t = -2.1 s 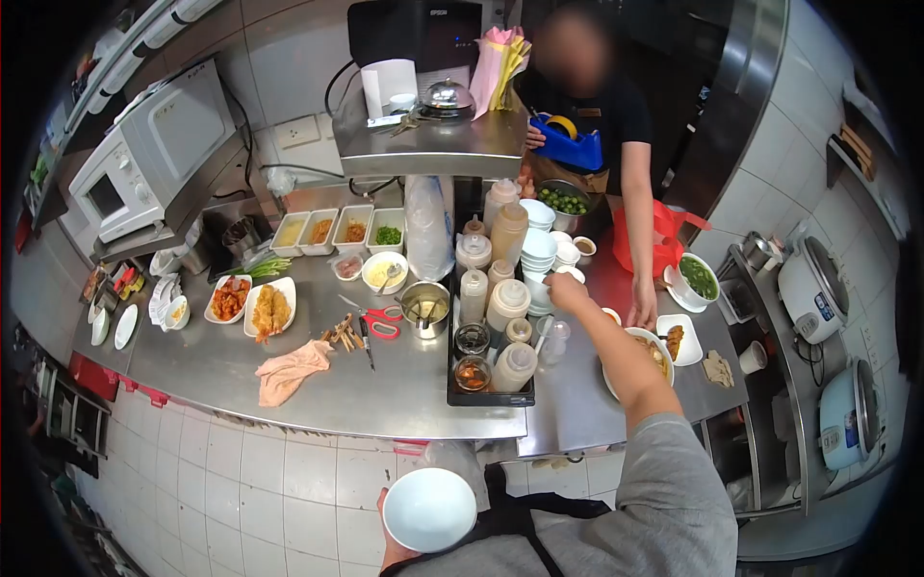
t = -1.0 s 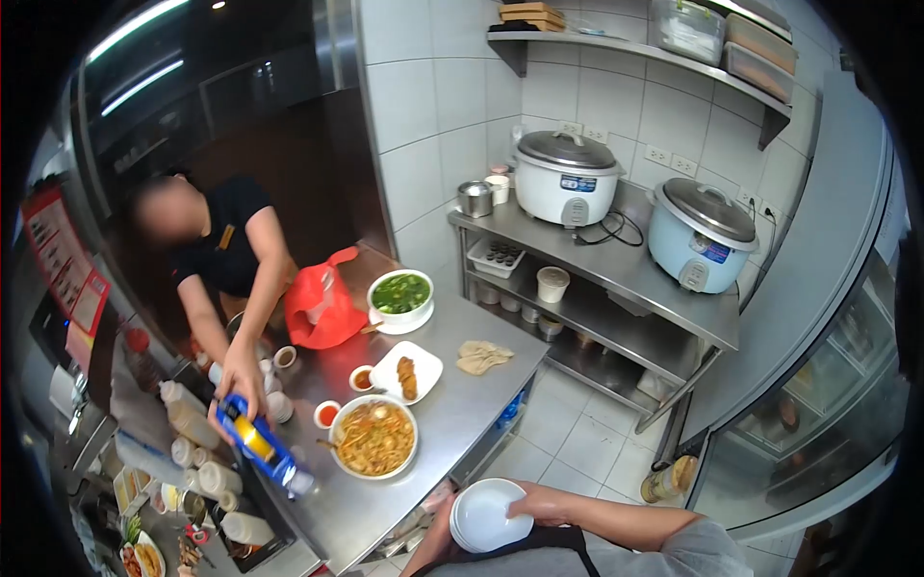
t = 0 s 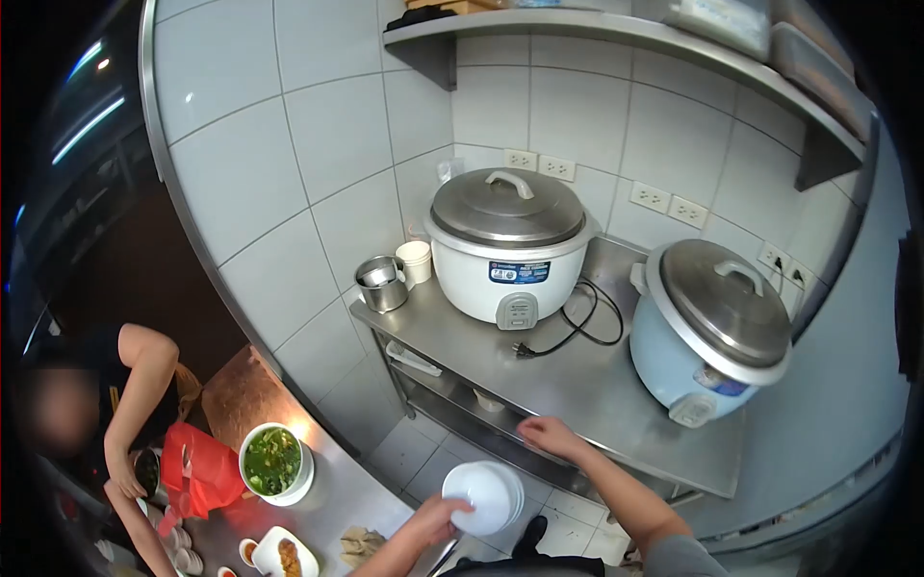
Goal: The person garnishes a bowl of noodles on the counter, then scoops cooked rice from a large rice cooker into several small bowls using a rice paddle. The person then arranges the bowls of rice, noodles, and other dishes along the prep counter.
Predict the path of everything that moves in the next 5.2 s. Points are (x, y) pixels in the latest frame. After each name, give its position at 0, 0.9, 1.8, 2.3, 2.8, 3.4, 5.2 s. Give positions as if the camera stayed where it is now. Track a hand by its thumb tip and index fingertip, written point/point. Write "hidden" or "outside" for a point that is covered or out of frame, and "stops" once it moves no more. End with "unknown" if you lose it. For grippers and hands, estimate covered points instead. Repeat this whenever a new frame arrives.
pale blue rice bowl: hidden hidden (541, 358) (541, 358) (541, 358) (541, 358) (404, 293)
small pale blue bowl: (481, 498) (542, 368) (606, 375) (602, 368) (598, 360) stops
translucent white rice paddle: hidden (402, 267) (399, 262) (484, 208) (493, 177) (621, 145) (463, 200)
steel rice cooker lid: (507, 206) (507, 206) (507, 206) (507, 206) (498, 210) (614, 196) (708, 252)
left hand: (471, 509)/(477, 492) (524, 369)/(521, 346) (397, 274)/(405, 272) (483, 265)/(485, 267) (443, 319)/(452, 317) (519, 350)/(514, 348) (405, 286)/(406, 285)
right hand: (524, 431)/(520, 435) (555, 340)/(555, 335) (614, 380)/(620, 379) (481, 231)/(473, 232) (507, 188)/(517, 182) (631, 163)/(634, 161) (480, 195)/(477, 196)

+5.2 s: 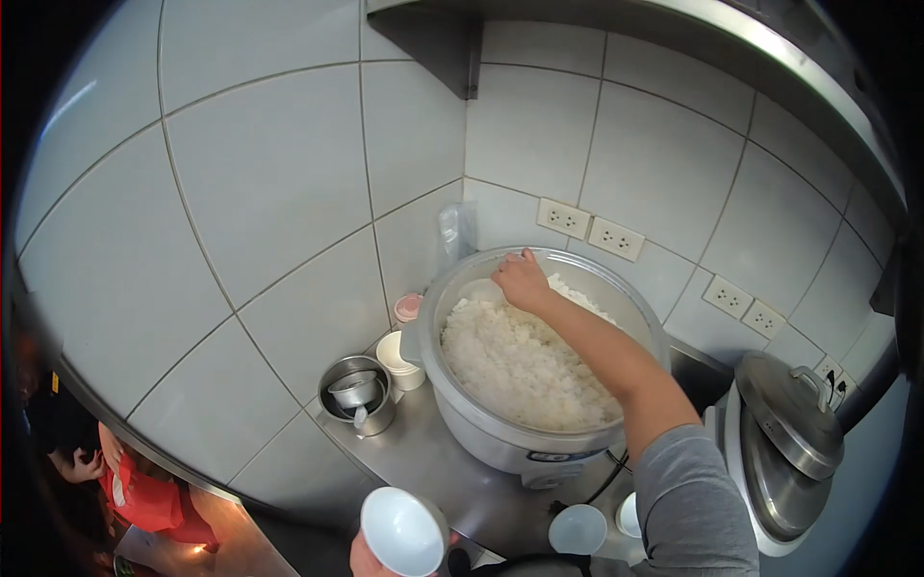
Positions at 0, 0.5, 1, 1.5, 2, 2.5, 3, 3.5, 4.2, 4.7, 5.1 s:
pale blue rice bowl: (403, 531) (401, 385) (501, 319) (501, 264) (502, 286) (504, 307) (520, 291) (512, 287) (498, 257) (498, 273) (493, 291)
translucent white rice paddle: (484, 293) (516, 333) (545, 288) (528, 284) (545, 351) (564, 304) (547, 279) (536, 248) (538, 254) (524, 261) (511, 280)
left hand: (405, 534)/(404, 508) (344, 349)/(396, 348) (483, 281)/(509, 297) (470, 239)/(508, 245) (473, 256)/(513, 266) (478, 277)/(512, 289) (496, 271)/(525, 273) (483, 261)/(522, 265) (458, 252)/(488, 229) (461, 251)/(506, 244) (454, 268)/(503, 264)
right hand: (509, 282)/(503, 282) (535, 329)/(537, 332) (576, 288)/(582, 294) (547, 312)/(546, 313) (570, 350)/(576, 353) (589, 307)/(594, 313) (581, 302)/(560, 282) (586, 278)/(563, 259) (563, 297)/(556, 265) (580, 291)/(557, 264) (574, 296)/(543, 270)

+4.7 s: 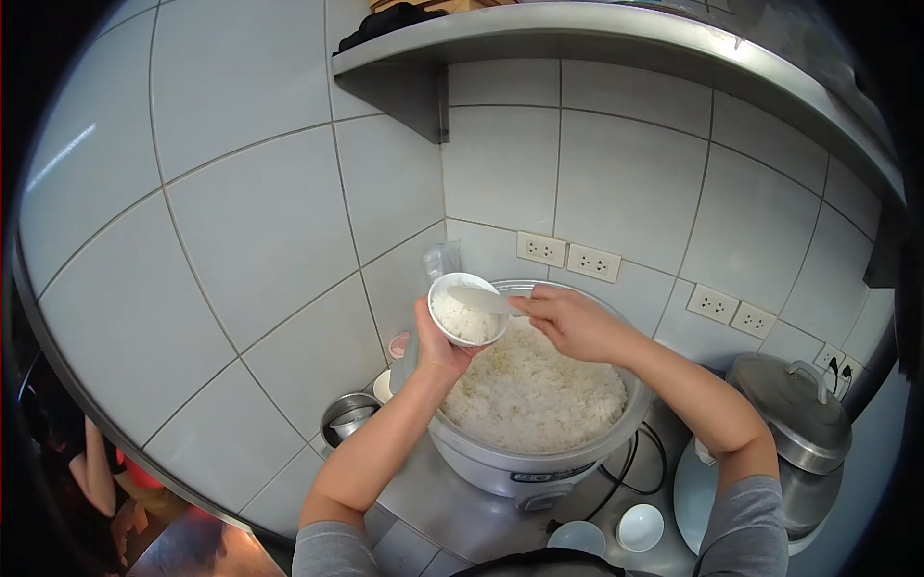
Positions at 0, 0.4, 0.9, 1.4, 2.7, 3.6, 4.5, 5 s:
pale blue rice bowl: (466, 310) (462, 326) (421, 360) (378, 508) outside stops
translucent white rice paddle: (481, 299) (469, 316) (423, 345) (360, 470) (407, 511) (413, 539) (423, 526) (429, 539)
left hand: (429, 293)/(472, 283) (423, 310)/(467, 302) (378, 339)/(427, 328) (304, 504)/(366, 479) outside outside outside outside
right hand: (536, 320)/(512, 298) (530, 326)/(497, 305) (500, 365)/(460, 349) (451, 462)/(400, 459) (477, 525)/(445, 504) (471, 551)/(449, 534) (479, 531)/(457, 519) (485, 549)/(467, 537)

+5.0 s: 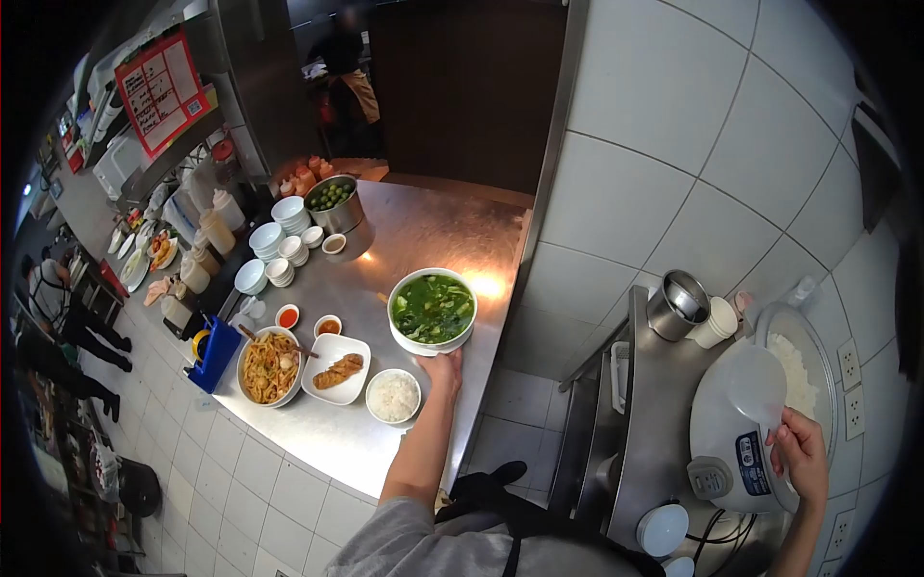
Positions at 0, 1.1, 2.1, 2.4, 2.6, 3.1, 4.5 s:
pale blue rice bowl: (663, 529) (663, 529) (663, 529) (663, 529) (663, 530) (672, 532) (817, 386)
translucent white rice paddle: (758, 389) (741, 395) (777, 437) (819, 399) (826, 403) (811, 424) (842, 378)
white bowl of green soup on a saucer: (432, 310) (424, 253) stops
left hand: (433, 337)/(425, 331) (429, 342)/(413, 316) (445, 409)/(428, 382) (624, 500)/(626, 487) (648, 524)/(656, 500) (674, 512)/(677, 503) (818, 359)/(821, 378)
right hand: (780, 426)/(769, 413) (768, 434)/(751, 423) (795, 484)/(787, 466) (825, 447)/(817, 448) (840, 435)/(838, 430) (818, 448)/(817, 452) (851, 409)/(850, 405)

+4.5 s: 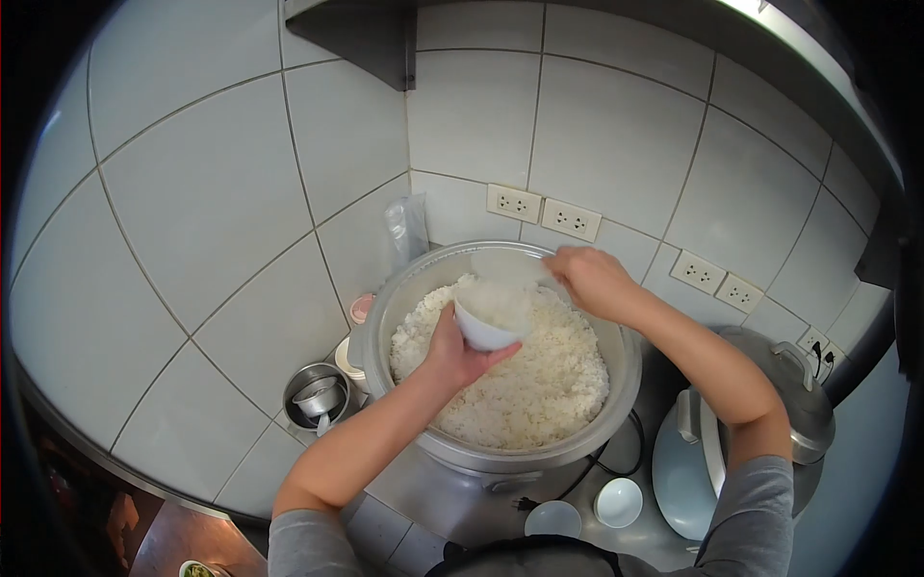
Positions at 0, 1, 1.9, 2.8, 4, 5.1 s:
pale blue rice bowl: (489, 317) (453, 338) (436, 311) (453, 334) (465, 313) (458, 283)
translucent white rice paddle: (508, 268) (540, 365) (505, 306) (521, 373) (479, 286) (501, 273)
left hand: (457, 300)/(487, 297) (418, 311)/(461, 315) (401, 293)/(444, 289) (415, 312)/(463, 311) (432, 289)/(475, 285) (405, 263)/(454, 253)
right hand: (559, 271)/(552, 269) (567, 366)/(568, 368) (534, 302)/(535, 305) (548, 369)/(552, 370) (537, 309)/(506, 283) (522, 313)/(515, 282)

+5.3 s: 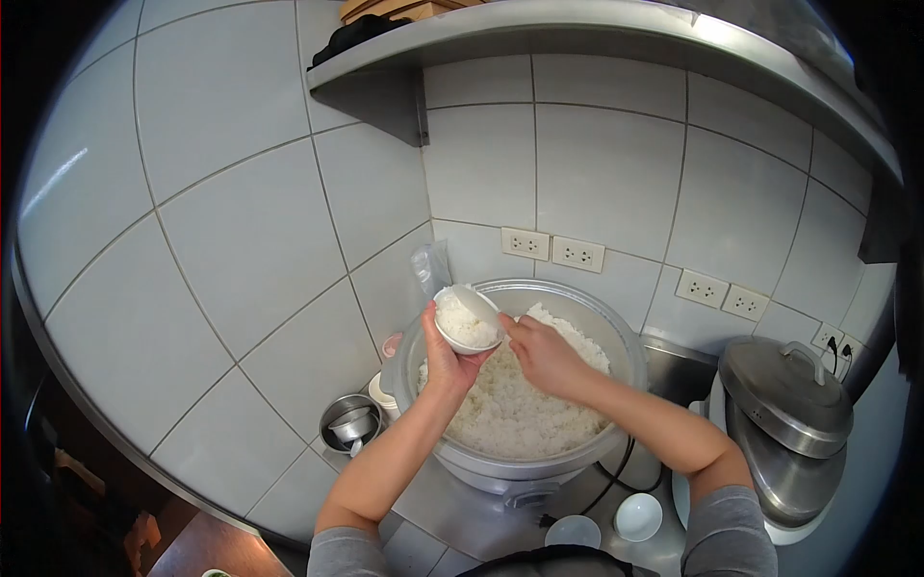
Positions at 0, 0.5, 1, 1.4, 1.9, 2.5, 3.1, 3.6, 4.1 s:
pale blue rice bowl: (468, 319) (471, 329) (430, 379) (361, 488) outside stops
translucent white rice paddle: (481, 306) (477, 311) (447, 332) (433, 414) (409, 477) (442, 526) (540, 499) (556, 407) (538, 355)
left hand: (426, 302)/(466, 294) (430, 306)/(476, 303) (374, 365)/(433, 352) (292, 505)/(340, 472) outside outside outside outside outside
right hand: (513, 344)/(503, 317) (526, 322)/(503, 304) (506, 376)/(473, 346) (478, 448)/(457, 412) (465, 509)/(446, 476) (491, 548)/(469, 529) (572, 526)/(574, 531) (587, 439)/(581, 451) (563, 349)/(560, 349)

